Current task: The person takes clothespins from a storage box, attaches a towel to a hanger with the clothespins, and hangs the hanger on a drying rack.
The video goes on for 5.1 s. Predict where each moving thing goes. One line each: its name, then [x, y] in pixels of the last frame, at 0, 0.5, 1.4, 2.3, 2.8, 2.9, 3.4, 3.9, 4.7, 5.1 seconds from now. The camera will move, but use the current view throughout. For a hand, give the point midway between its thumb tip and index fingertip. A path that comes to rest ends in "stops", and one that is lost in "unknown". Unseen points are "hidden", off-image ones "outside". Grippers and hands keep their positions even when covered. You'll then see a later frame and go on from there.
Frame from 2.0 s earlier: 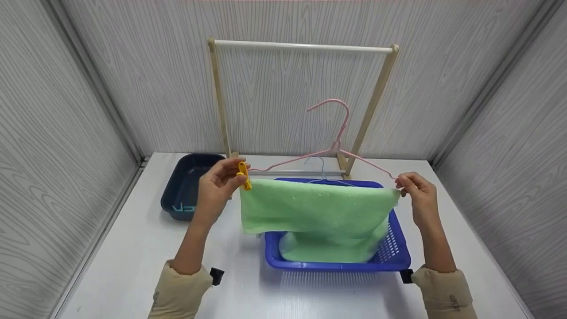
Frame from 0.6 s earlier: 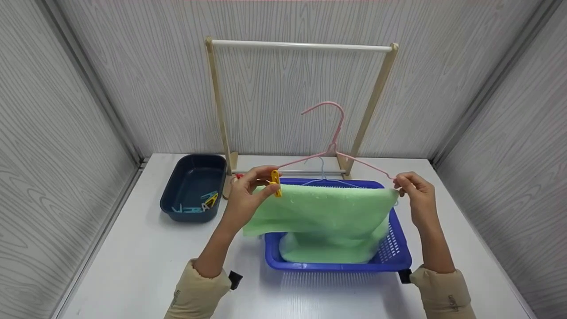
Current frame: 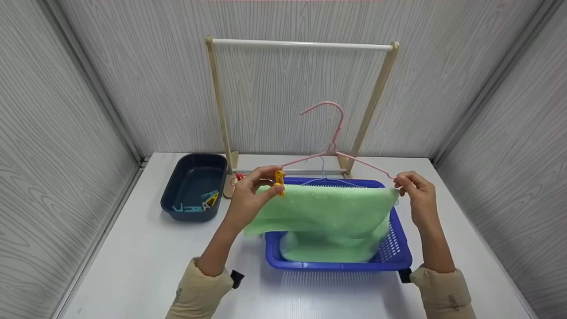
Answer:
yellow clothespin: [280, 182] [285, 182] [292, 182] [301, 182] [303, 182] [303, 183] [303, 181] [305, 181] [308, 182] [310, 182]
left hand: [277, 174] [284, 175] [291, 177] [299, 177] [302, 177] [303, 177] [301, 176] [304, 176] [308, 176] [310, 177]

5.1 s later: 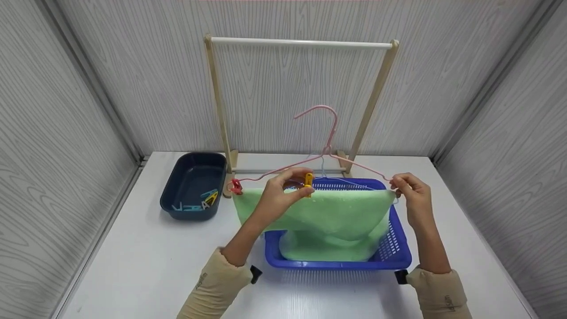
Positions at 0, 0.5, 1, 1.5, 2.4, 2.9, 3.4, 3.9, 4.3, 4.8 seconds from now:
yellow clothespin: [308, 182] [310, 182] [311, 182] [313, 183] [314, 185] [314, 183] [316, 182] [320, 183] [323, 183] [325, 184]
left hand: [308, 176] [310, 176] [310, 177] [312, 177] [314, 178] [314, 177] [315, 176] [320, 175] [322, 176] [325, 176]

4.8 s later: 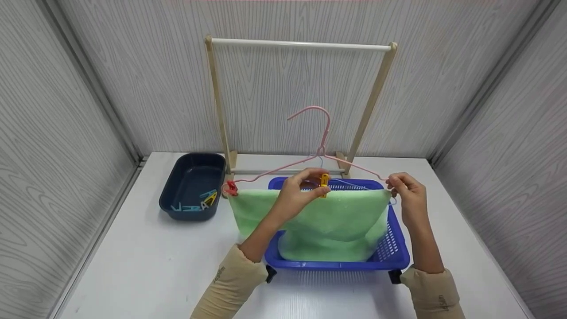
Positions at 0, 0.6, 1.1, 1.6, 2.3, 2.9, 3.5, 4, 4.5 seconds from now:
pink wire hanger: [321, 154] [323, 151] [323, 150] [323, 150] [321, 150] [320, 149] [325, 132] [320, 128] [319, 130]
yellow clothespin: [324, 184] [326, 185] [332, 183] [341, 185] [345, 186] [345, 182] [344, 174] [341, 173] [346, 167]
red clothespin: [232, 188] [234, 182] [235, 181] [234, 181] [233, 181] [232, 181] [238, 160] stops
left hand: [324, 176] [326, 178] [332, 178] [341, 181] [345, 182] [345, 176] [344, 168] [341, 167] [345, 162]
right hand: [386, 175] [387, 175] [387, 174] [386, 175] [387, 174] [384, 173] [387, 162] [384, 155] [382, 157]

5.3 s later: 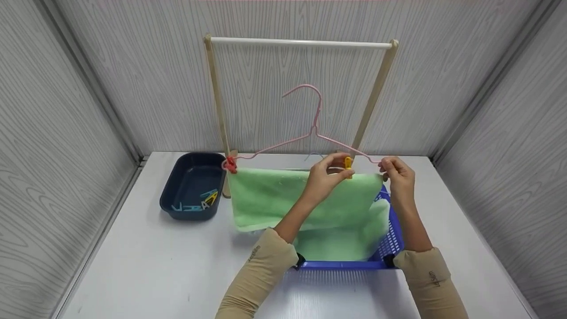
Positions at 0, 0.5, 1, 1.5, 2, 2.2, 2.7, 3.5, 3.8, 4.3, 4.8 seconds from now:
pink wire hanger: [314, 133] [312, 134] [310, 136] [308, 138] [306, 140] stops
yellow clothespin: [349, 166] [349, 167] [351, 170] [353, 171] [354, 171] [353, 169] [355, 168] [357, 170] [360, 172] [362, 172] [365, 174]
red clothespin: [231, 165] [230, 165] [228, 168] [226, 170] [225, 172] [225, 171] [224, 172] stops
left hand: [347, 160] [347, 160] [349, 162] [352, 163] [353, 164] [352, 163] [354, 163] [356, 166] [359, 166] [362, 167] [363, 170]

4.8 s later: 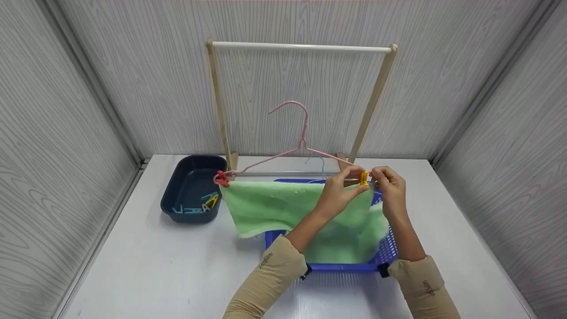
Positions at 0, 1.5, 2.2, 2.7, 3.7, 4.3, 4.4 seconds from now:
pink wire hanger: [302, 146] [298, 153] [298, 153] [307, 149] [320, 147] [327, 144] [327, 144]
light green towel: [299, 206] [298, 208] [298, 209] [300, 207] [315, 209] [309, 207] [309, 207]
yellow clothespin: [364, 179] [364, 183] [366, 181] [370, 184] [379, 187] [384, 187] [385, 187]
red clothespin: [221, 179] [219, 184] [220, 184] [225, 176] [232, 171] [236, 169] [236, 169]
left hand: [362, 175] [360, 178] [363, 177] [355, 181] [322, 179] [295, 168] [288, 166]
right hand: [369, 167] [369, 170] [369, 171] [374, 172] [384, 175] [389, 173] [390, 173]

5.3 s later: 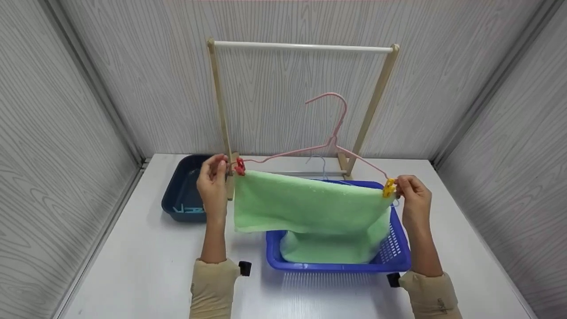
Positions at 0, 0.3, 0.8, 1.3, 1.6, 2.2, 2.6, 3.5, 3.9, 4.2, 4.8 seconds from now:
pink wire hanger: [332, 143] [333, 142] [332, 142] [324, 136] [322, 138] [317, 136] [315, 139] [317, 134] [315, 128] [314, 120] [313, 107]
light green towel: [311, 206] [312, 206] [310, 206] [308, 206] [306, 207] [305, 208] [305, 207] [305, 206] [306, 202] [307, 198] [306, 187]
yellow clothespin: [389, 188] [389, 188] [385, 191] [382, 186] [379, 190] [376, 187] [376, 186] [376, 184] [376, 177] [376, 171] [374, 156]
red clothespin: [240, 167] [241, 166] [240, 166] [236, 165] [235, 166] [233, 165] [233, 166] [234, 164] [236, 158] [237, 152] [238, 139]
left hand: [219, 155] [227, 159] [227, 159] [224, 159] [222, 160] [223, 160] [223, 162] [223, 161] [225, 157] [224, 153] [226, 142]
right hand: [394, 175] [394, 175] [390, 178] [393, 177] [391, 180] [393, 180] [393, 178] [395, 178] [397, 172] [398, 166] [397, 153]

